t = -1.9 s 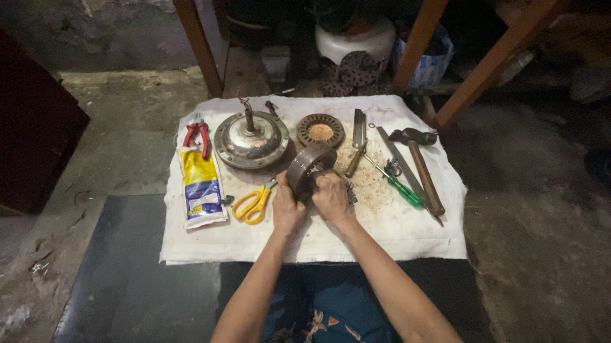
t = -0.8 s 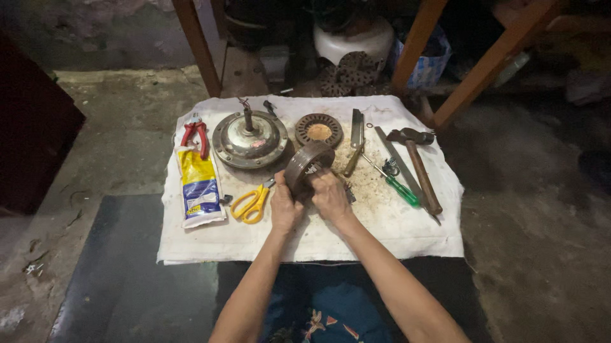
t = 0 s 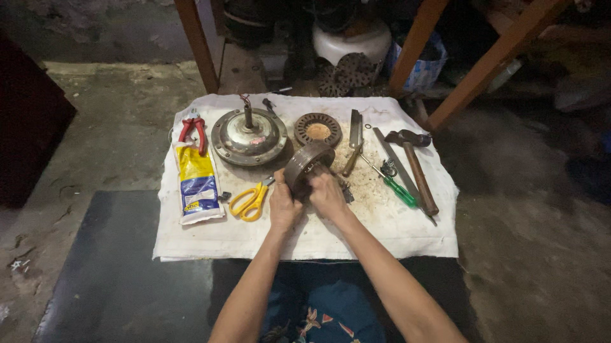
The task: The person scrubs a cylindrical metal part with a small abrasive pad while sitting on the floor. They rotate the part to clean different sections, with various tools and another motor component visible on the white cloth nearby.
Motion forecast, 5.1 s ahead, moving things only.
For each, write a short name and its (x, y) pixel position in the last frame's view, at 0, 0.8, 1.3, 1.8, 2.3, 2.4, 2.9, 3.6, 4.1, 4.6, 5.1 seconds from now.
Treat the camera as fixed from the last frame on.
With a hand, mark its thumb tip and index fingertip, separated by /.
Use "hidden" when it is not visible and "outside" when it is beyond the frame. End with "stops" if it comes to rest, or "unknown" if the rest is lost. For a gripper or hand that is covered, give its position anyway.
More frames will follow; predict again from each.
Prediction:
left hand: (297, 192)/(286, 170) (296, 190)/(285, 167) (309, 190)/(283, 162) (299, 180)/(285, 158) stops
right hand: (316, 189)/(306, 177) (314, 184)/(312, 181) (315, 189)/(308, 177) (329, 186)/(328, 176) (320, 184)/(323, 173) (320, 180)/(324, 169) (325, 180)/(327, 168) (319, 178)/(325, 176) (317, 191)/(310, 174) (317, 187)/(309, 176) (315, 187)/(311, 179)

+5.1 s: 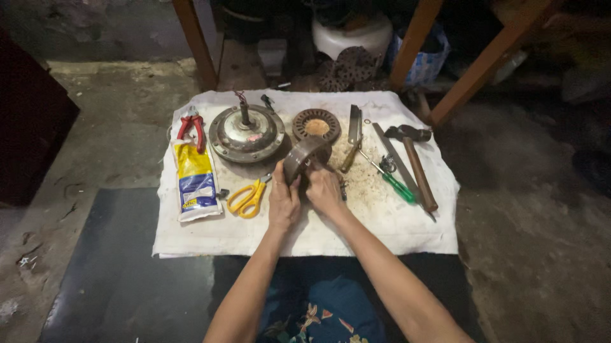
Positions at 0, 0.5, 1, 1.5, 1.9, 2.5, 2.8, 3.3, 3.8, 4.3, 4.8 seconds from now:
left hand: (294, 181)/(281, 158) (294, 180)/(280, 159) (295, 180)/(280, 159) (295, 180)/(280, 159) (306, 172)/(287, 157) (330, 151)/(299, 160) (315, 139)/(306, 135) (315, 142)/(312, 136) (311, 141)/(310, 138) (308, 140)/(307, 137) (300, 133)/(297, 137)
right hand: (312, 185)/(309, 178) (315, 187)/(306, 180) (311, 185)/(308, 178) (313, 183)/(306, 175) (337, 175)/(339, 170) (337, 173)/(345, 167) (331, 183)/(327, 170) (320, 195)/(308, 182) (318, 191)/(304, 179) (316, 192)/(304, 179) (303, 178)/(304, 164)

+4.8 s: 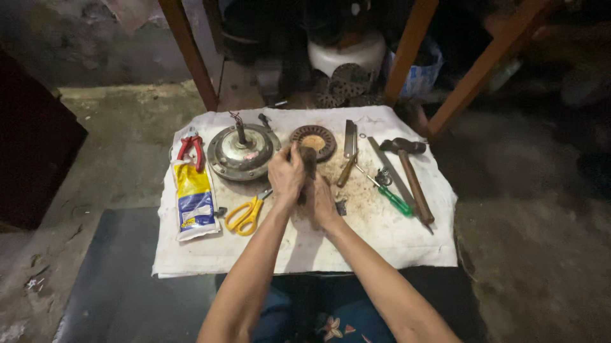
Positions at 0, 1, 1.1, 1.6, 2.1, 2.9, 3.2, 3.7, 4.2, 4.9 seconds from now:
cylindrical metal stator core: (305, 171) (304, 162) (303, 163) (293, 169) (294, 171) (290, 172) (289, 173) (291, 170) (282, 170) (282, 171)
left hand: (295, 143)/(293, 146) (298, 131)/(293, 134) (297, 134)/(293, 136) (278, 145)/(282, 150) (283, 142)/(283, 145) (288, 143)/(280, 147) (288, 143)/(287, 150) (286, 148)/(283, 152) (250, 162)/(215, 171) (237, 154)/(208, 149)
right hand: (300, 187)/(300, 173) (295, 180)/(293, 167) (296, 184)/(293, 170) (291, 191)/(289, 180) (284, 200)/(285, 180) (294, 189)/(282, 185) (295, 193)/(287, 184) (294, 191)/(285, 183) (278, 201)/(286, 185) (285, 196)/(282, 182)

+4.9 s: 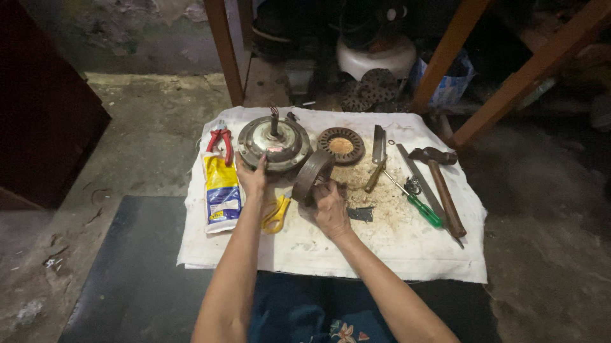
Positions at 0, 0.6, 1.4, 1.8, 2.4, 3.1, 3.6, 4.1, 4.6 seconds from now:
left hand: (266, 157)/(238, 150) (332, 166)/(313, 157) (332, 169)/(316, 154) (332, 159)/(315, 158) (329, 162)/(314, 157) stops
right hand: (312, 203)/(310, 189) (309, 208)/(309, 190) (305, 206)/(299, 202) (311, 201)/(304, 191) (317, 210)/(307, 195) (307, 203)/(302, 191) (311, 208)/(310, 206) (310, 204)/(305, 197) (311, 203)/(302, 191)

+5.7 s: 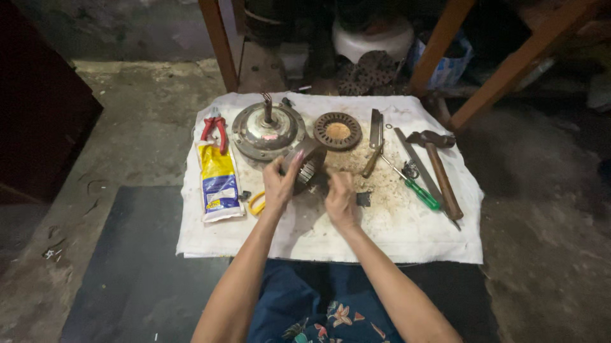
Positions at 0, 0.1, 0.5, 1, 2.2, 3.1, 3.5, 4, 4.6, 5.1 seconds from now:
left hand: (299, 156)/(294, 164) (300, 149)/(294, 165) (322, 135)/(297, 149) (318, 135)/(294, 149) (317, 137)/(293, 149) (318, 139)/(293, 151) (316, 139)/(293, 151) (316, 139)/(292, 151) (293, 141)/(290, 157) (313, 136)/(296, 156)
right hand: (335, 184)/(328, 171) (338, 181)/(335, 169) (333, 179)/(330, 165) (311, 189)/(303, 170) (307, 186)/(303, 181) (312, 188)/(304, 179) (316, 194)/(304, 181) (310, 197)/(300, 182) (333, 200)/(317, 196) (335, 179)/(336, 172)

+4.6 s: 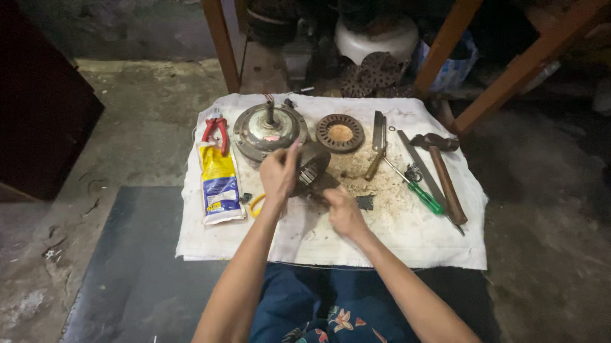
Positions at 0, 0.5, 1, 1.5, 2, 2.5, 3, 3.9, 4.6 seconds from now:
dark abrasive pad: (324, 186) (330, 185) (320, 179) hidden hidden hidden hidden (337, 178) (334, 178)
left hand: (296, 144)/(293, 159) (316, 138)/(298, 158) (320, 135)/(299, 145) (318, 135)/(299, 151) (316, 134)/(296, 148) (316, 134)/(298, 148) (319, 134)/(299, 147) (321, 137)/(303, 155) (319, 133)/(300, 153)
right hand: (336, 203)/(320, 199) (338, 182)/(339, 174) (313, 192)/(306, 179) (311, 187)/(302, 177) (311, 189)/(308, 184) (308, 187)/(303, 182) (311, 187)/(308, 184) (349, 175)/(349, 171) (319, 192)/(309, 178)

